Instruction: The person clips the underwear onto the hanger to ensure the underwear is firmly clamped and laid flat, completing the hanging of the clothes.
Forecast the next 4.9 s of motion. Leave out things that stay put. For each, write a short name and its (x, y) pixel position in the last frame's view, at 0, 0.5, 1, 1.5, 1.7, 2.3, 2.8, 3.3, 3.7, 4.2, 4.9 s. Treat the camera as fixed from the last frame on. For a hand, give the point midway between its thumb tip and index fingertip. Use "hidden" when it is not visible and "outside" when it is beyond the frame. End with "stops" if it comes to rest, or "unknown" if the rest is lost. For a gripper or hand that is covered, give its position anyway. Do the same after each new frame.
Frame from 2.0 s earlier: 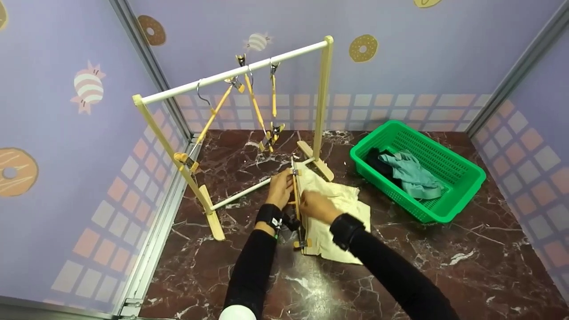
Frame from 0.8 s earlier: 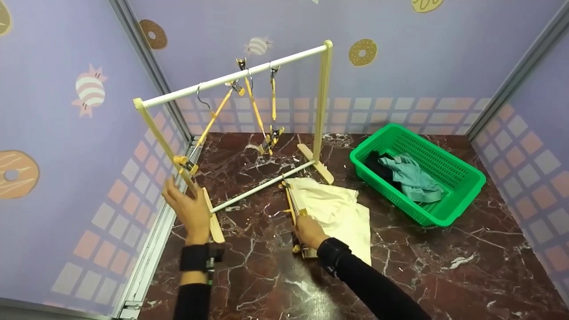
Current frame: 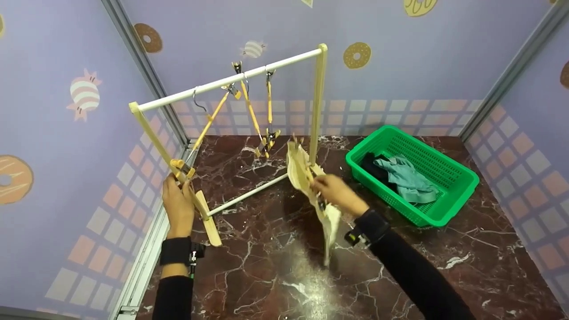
cream underwear: (315, 194) (309, 160) (302, 131) (302, 136) (303, 136) (295, 126) stops
wooden clip hanger: (308, 172) (306, 119) (301, 87) (299, 95) stops
left hand: (180, 174) (181, 173) (181, 174) (181, 174) (181, 174) (181, 174) (194, 189) (259, 210) (295, 222) (305, 219) (355, 192)
right hand: (307, 184) (308, 135) (299, 96) (297, 104) (297, 106) (313, 135) (346, 200) (394, 228) (446, 216) (449, 207) (441, 210)

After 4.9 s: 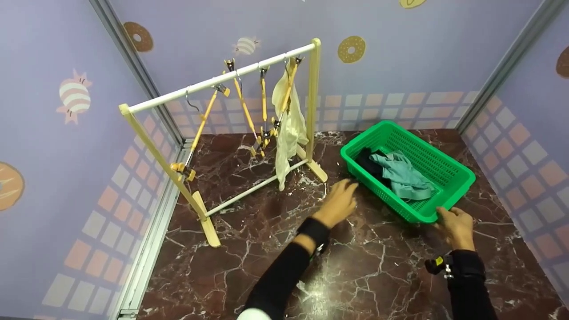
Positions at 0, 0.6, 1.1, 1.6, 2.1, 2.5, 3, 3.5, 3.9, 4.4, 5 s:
black underwear: (368, 161) (368, 161) (370, 161) (381, 169) (373, 148) (384, 152) (324, 221) (309, 228) (308, 228) (313, 226) (334, 216)
left hand: (352, 188) (376, 179) (374, 169) (372, 145) (372, 109) (381, 107) (292, 178) (275, 216) (271, 220) (283, 235) (310, 243)

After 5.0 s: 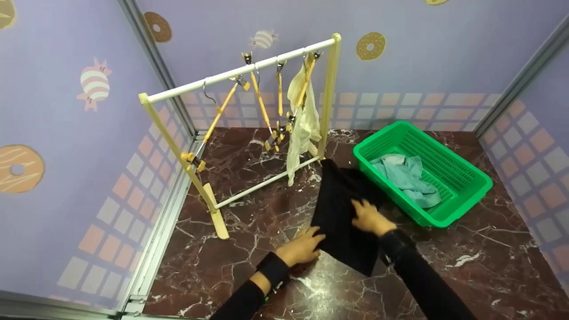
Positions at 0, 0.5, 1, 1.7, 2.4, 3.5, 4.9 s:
black underwear: (345, 215) (344, 222) (345, 223) (354, 229) stops
wooden clip hanger: (280, 98) (280, 98) (280, 98) (280, 98) (279, 99) (284, 96) (305, 164)
left hand: (319, 241) (323, 255) (316, 240) (186, 174) (191, 164) stops
right hand: (349, 205) (353, 215) (348, 206) (310, 178) (280, 124) (284, 109) (309, 192)

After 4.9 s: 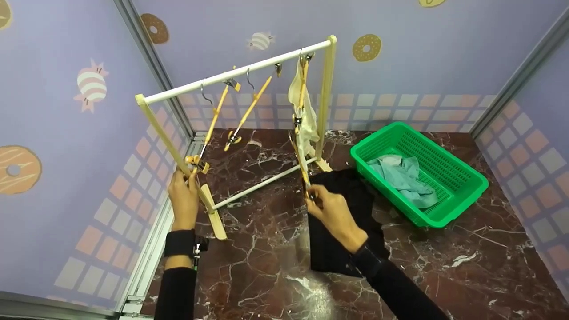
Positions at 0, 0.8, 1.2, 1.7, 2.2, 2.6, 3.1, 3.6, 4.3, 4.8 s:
wooden clip hanger: (302, 164) (303, 206) (294, 208) stops
left hand: (190, 167) (189, 168) (189, 167) (189, 168) (189, 168) (224, 198) (288, 240) (289, 240) (291, 234) (294, 236)
right hand: (306, 192) (299, 226) (289, 235) (310, 215) (309, 210) (307, 234) (310, 250) (312, 245) (313, 238) (313, 236)

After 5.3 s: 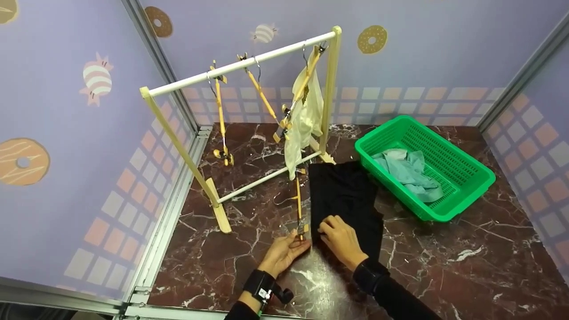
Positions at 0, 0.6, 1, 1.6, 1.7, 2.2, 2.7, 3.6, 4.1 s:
black underwear: (345, 208) (343, 208) (341, 208) (339, 208) (339, 208) (337, 215) stops
left hand: (296, 228) (296, 228) (296, 229) (296, 234) (294, 235) (291, 235) (286, 229) (286, 220) (293, 199)
right hand: (317, 228) (314, 228) (312, 231) (308, 236) (308, 233) (319, 201) (317, 183) (327, 176) (321, 180)

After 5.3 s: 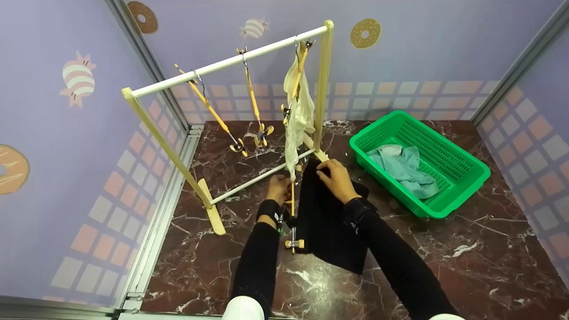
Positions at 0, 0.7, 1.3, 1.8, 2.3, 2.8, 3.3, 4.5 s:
black underwear: (330, 216) (327, 216) (323, 216) (324, 212) (325, 210) (325, 209) (325, 206) (315, 203)
left hand: (286, 174) (271, 156) (271, 155) (276, 156) (279, 154) (280, 153) (284, 152) (264, 163)
right hand: (315, 166) (307, 166) (293, 167) (299, 148) (299, 148) (297, 145) (297, 141) (290, 199)

